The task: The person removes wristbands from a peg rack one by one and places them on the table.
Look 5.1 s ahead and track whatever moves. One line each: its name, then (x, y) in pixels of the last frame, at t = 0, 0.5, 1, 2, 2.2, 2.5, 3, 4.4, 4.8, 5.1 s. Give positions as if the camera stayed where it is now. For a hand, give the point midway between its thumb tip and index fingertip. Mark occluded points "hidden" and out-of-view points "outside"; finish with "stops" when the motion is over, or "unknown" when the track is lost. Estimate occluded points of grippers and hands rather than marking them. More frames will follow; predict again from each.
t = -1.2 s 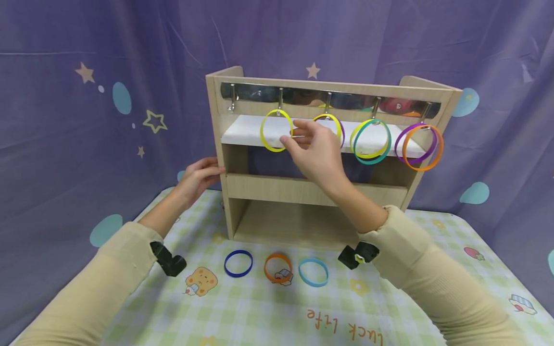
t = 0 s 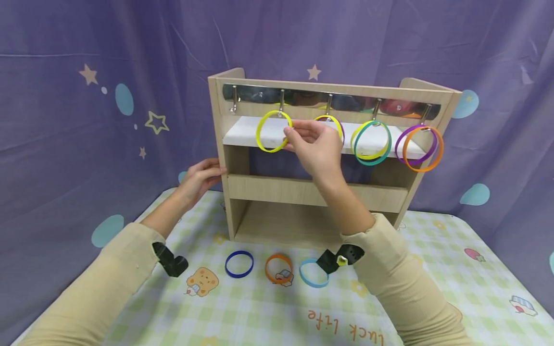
yellow silicone wristband: (274, 132) (281, 123) (293, 142) (320, 196) (329, 204) (343, 218) (355, 238) (350, 273) stops
right hand: (280, 128) (289, 120) (302, 139) (328, 190) (337, 196) (350, 211) (361, 230) (355, 266) stops

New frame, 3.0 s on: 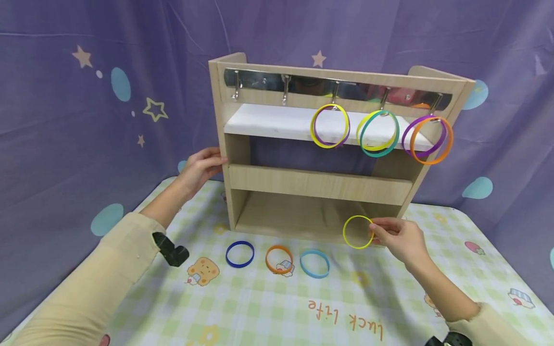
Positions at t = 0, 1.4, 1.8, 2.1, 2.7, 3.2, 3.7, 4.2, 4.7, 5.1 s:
yellow silicone wristband: (358, 232) (351, 266) stops
right hand: (364, 224) (357, 258) (355, 261) (357, 259) (357, 235) (351, 205) (340, 187) (334, 169) (333, 146) (336, 137)

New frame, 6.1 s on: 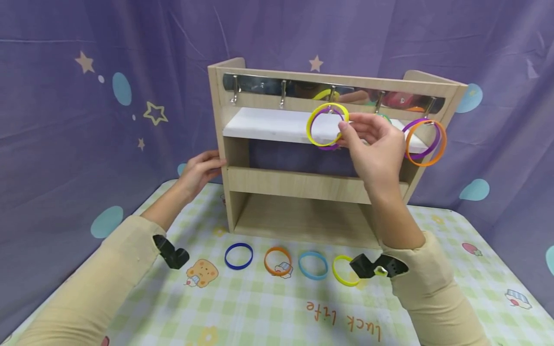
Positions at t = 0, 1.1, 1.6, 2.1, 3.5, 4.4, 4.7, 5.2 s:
yellow silicone wristband: (328, 125) (324, 166) (324, 192) (343, 214) (383, 275) stops
right hand: (336, 121) (333, 160) (331, 183) (350, 204) (388, 266) (383, 249) (371, 245) (347, 238)

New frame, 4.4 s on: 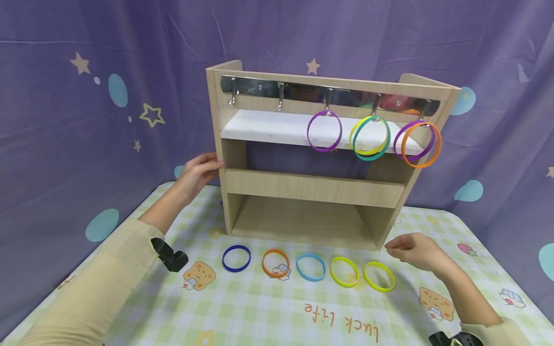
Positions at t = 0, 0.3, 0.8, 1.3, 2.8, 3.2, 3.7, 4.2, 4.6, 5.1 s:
purple silicone wristband: (325, 132) (325, 132) (325, 132) (325, 132) (325, 132) (325, 132) (322, 131) (321, 125) (300, 157) (283, 197)
right hand: (380, 250) (368, 246) (344, 239) (334, 219) (328, 130) (326, 124) (329, 121) (332, 117) (309, 147) (291, 186)

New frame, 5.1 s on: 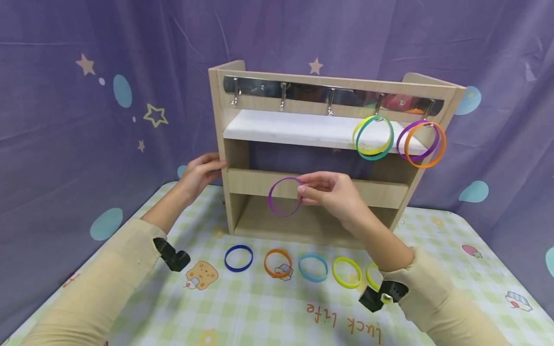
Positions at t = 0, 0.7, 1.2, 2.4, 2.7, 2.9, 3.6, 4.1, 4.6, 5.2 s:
purple silicone wristband: (286, 197) (262, 236) (245, 270) (228, 295) stops
right hand: (293, 186) (269, 228) (250, 265) (238, 286) (245, 290) (255, 281) (299, 234) (333, 207) (365, 181) (385, 147)

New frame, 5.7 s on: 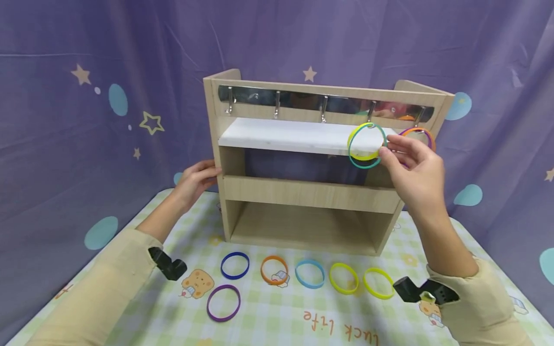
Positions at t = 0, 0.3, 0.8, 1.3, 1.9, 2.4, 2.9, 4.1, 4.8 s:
teal green silicone wristband: (367, 146) (364, 145) (361, 143) (347, 158) (331, 181) (328, 189) (307, 216) (274, 304) (272, 308)
right hand: (376, 144) (370, 146) (368, 144) (357, 153) (339, 174) (335, 185) (315, 211) (277, 292) (281, 294)

